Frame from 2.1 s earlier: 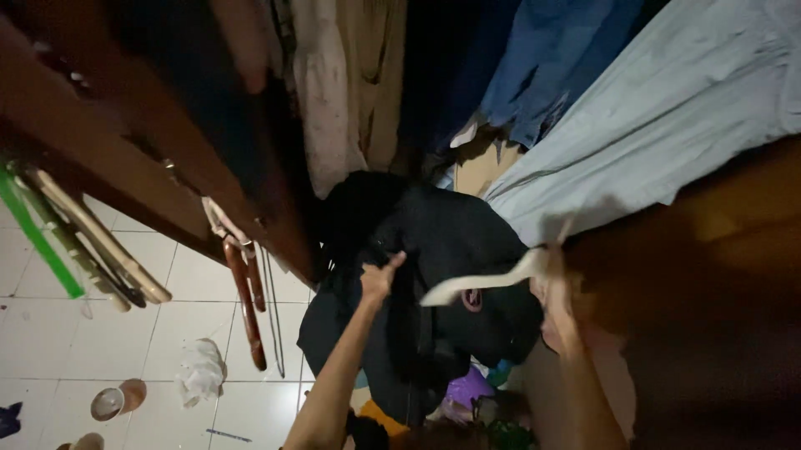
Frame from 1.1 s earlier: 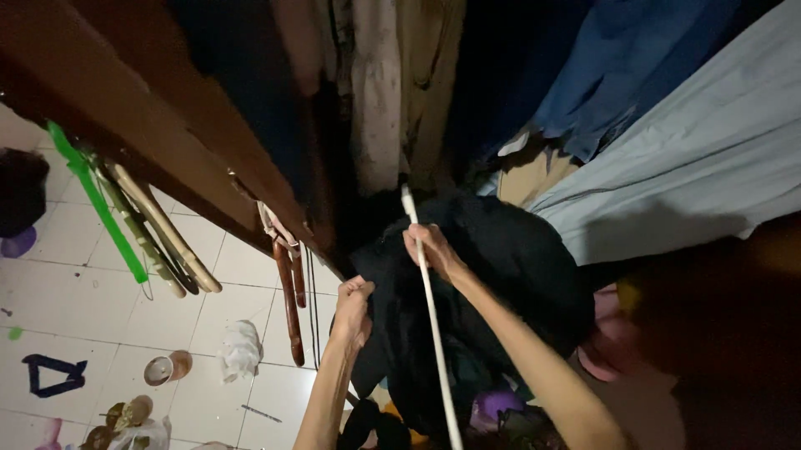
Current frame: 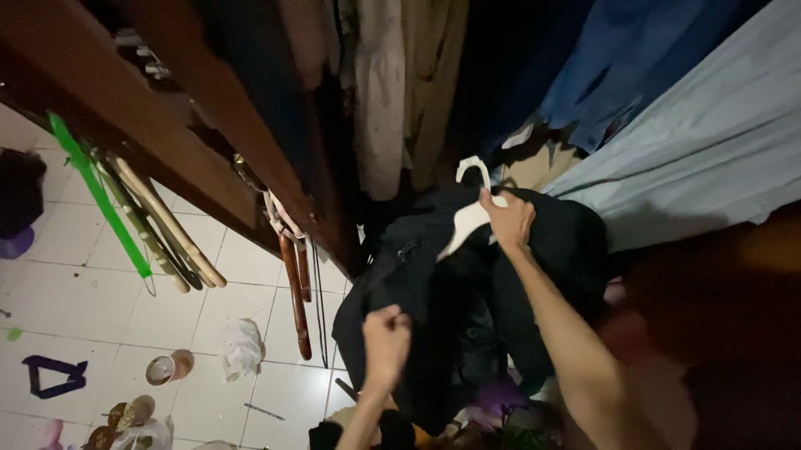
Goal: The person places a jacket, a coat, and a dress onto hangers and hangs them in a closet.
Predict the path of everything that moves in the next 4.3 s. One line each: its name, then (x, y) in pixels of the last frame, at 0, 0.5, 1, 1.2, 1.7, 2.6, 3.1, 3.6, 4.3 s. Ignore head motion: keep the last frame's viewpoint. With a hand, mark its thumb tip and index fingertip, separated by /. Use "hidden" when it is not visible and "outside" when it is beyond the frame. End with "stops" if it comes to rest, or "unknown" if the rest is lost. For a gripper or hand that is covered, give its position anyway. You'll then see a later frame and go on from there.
black jacket with round patch: (457, 300) (454, 296) (457, 311) (458, 310) (457, 312) (462, 311) (457, 309) (455, 307) (517, 337)
white plastic hanger: (476, 215) (441, 208) (439, 220) (442, 225) (446, 232) (443, 231) (442, 229) (440, 234) (520, 221)
left hand: (403, 315)/(401, 326) (414, 265)/(420, 243) (431, 259)/(426, 253) (431, 258)/(425, 249) (437, 255)/(438, 244) (429, 250)/(431, 244) (434, 254)/(433, 246) (440, 267)/(434, 249) (511, 265)/(493, 261)
right hand: (480, 191)/(495, 203) (459, 220)/(469, 206) (455, 255)/(452, 228) (460, 259)/(445, 239) (471, 263)/(463, 260) (454, 264)/(452, 257) (445, 256)/(437, 249) (431, 208)/(444, 182) (529, 163)/(530, 174)

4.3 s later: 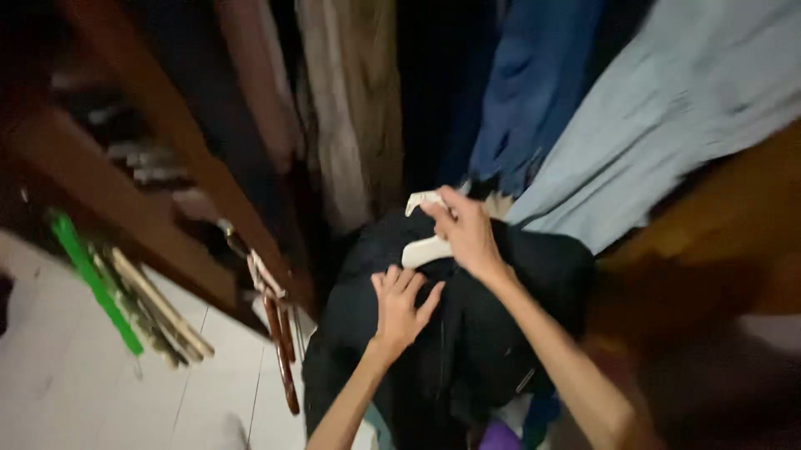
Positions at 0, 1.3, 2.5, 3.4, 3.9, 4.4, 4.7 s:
black jacket with round patch: (451, 337) outside outside outside outside outside outside

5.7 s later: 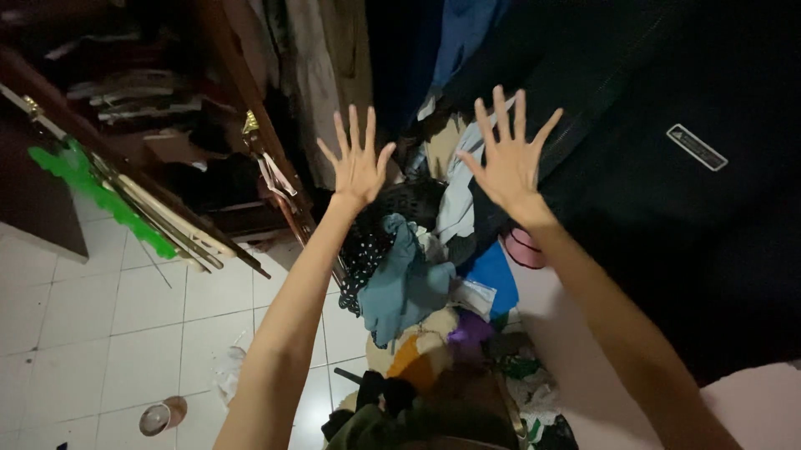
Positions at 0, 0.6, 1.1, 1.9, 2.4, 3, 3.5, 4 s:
teal striped dress: (403, 281) (388, 272) (384, 267) (379, 195) (406, 194) (400, 157) (380, 177) (396, 213)
left hand: (391, 145)/(369, 109) (377, 280)/(359, 260) (376, 283)/(358, 266) (397, 157)/(350, 123) (398, 149)/(398, 141) outside outside (305, 46)/(303, 1)
right hand: (458, 151)/(478, 99) (392, 285)/(398, 267) (383, 232)/(385, 229) outside outside (536, 67)/(502, 28) (424, 57)/outside (443, 67)/(449, 55)

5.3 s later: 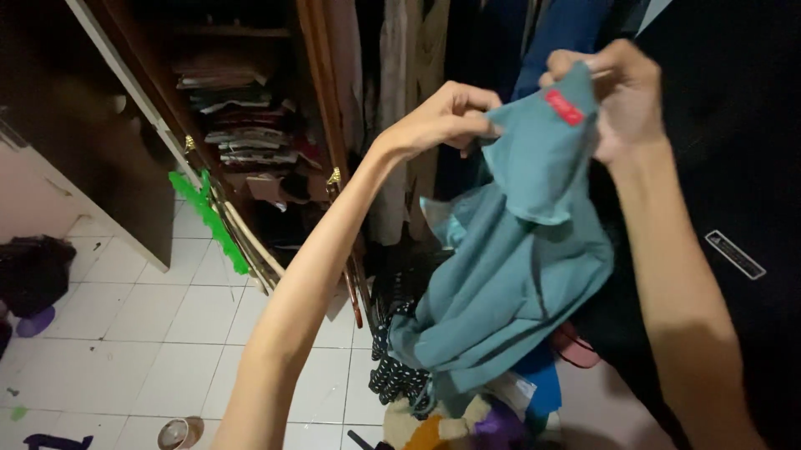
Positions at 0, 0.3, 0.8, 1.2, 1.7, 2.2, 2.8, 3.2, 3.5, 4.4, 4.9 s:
teal striped dress: (513, 262) (515, 268) (508, 267) (499, 233) (470, 301) (445, 301) (302, 324) (240, 341) (243, 339) (257, 329) (230, 329)
left hand: (495, 125)/(499, 134) (509, 98)/(525, 124) (531, 151)/(510, 131) (497, 117)/(478, 94) (481, 235)/(454, 188) (437, 222)/(434, 221) (263, 324)/(275, 311) (198, 243)/(193, 257) (218, 255)/(211, 260) (225, 253)/(220, 268) (211, 251)/(196, 267)
right hand: (588, 59)/(590, 90) (554, 110)/(586, 89) (590, 148)/(585, 122) (648, 130)/(629, 127) (484, 187)/(490, 192) (311, 250)/(319, 240) (288, 217)/(299, 214) (261, 251)/(264, 249) (252, 243)/(261, 239) (244, 264)/(242, 259) (224, 263)/(218, 259)

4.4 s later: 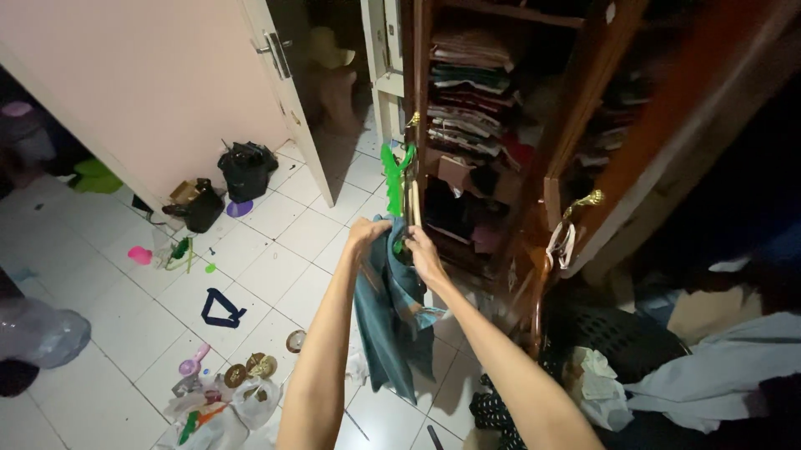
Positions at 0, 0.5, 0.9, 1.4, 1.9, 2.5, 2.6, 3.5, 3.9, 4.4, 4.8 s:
teal striped dress: (390, 306) (373, 298) (367, 290) (385, 298) (383, 300) (392, 304) (400, 314) (432, 343) (468, 368) outside outside
thin wire hanger: hidden hidden hidden hidden hidden (424, 215) (431, 220) (475, 233) (520, 348) outside (618, 394)
left hand: (391, 222)/(380, 233) (384, 217)/(365, 225) (382, 215)/(361, 225) (388, 205)/(370, 218) (389, 198)/(372, 215) (402, 214)/(381, 225) (406, 219)/(385, 230) (446, 282)/(438, 235) (484, 342)/(487, 312) (672, 424)/(656, 389) outside
right hand: (406, 241)/(404, 235) (382, 228)/(378, 221) (384, 220)/(386, 210) (400, 210)/(401, 198) (399, 209)/(395, 202) (422, 240)/(415, 235) (426, 249)/(419, 246) (479, 267)/(476, 267) (543, 381)/(536, 371) outside (677, 434)/(669, 418)

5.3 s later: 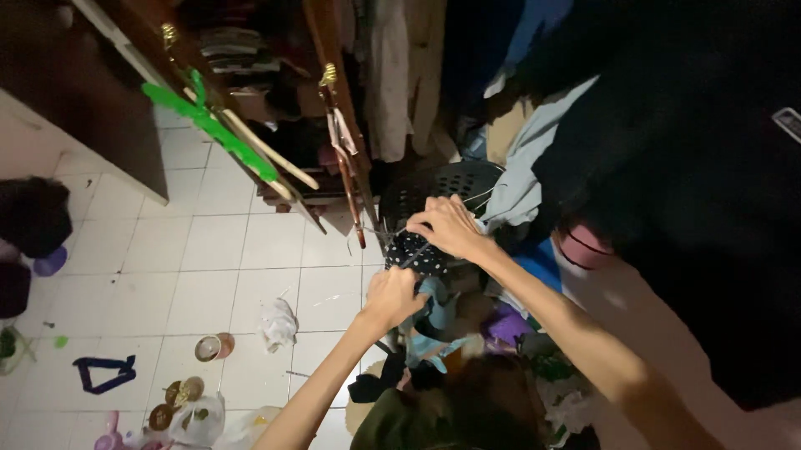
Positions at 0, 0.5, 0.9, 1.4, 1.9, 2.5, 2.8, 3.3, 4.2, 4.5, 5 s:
teal striped dress: (428, 325) (403, 285) (448, 189) (453, 199) (462, 189) (460, 153) (459, 155) (471, 145) (451, 130) (444, 125) (435, 105)
thin wire hanger: (425, 222) (580, 86) outside (646, 71) (554, 44) (504, 34) (499, 18) outside outside outside outside
left hand: (424, 294)/(413, 286) (460, 190)/(449, 173) outside (512, 19)/outside (454, 45)/(464, 24) (374, 114)/(389, 71) (404, 69)/(393, 53) outside outside outside outside
right hand: (415, 226)/(415, 223) (625, 67)/(605, 54) outside outside/(602, 24) outside/(561, 34) outside/(513, 22) outside/(511, 14) outside outside outside outside

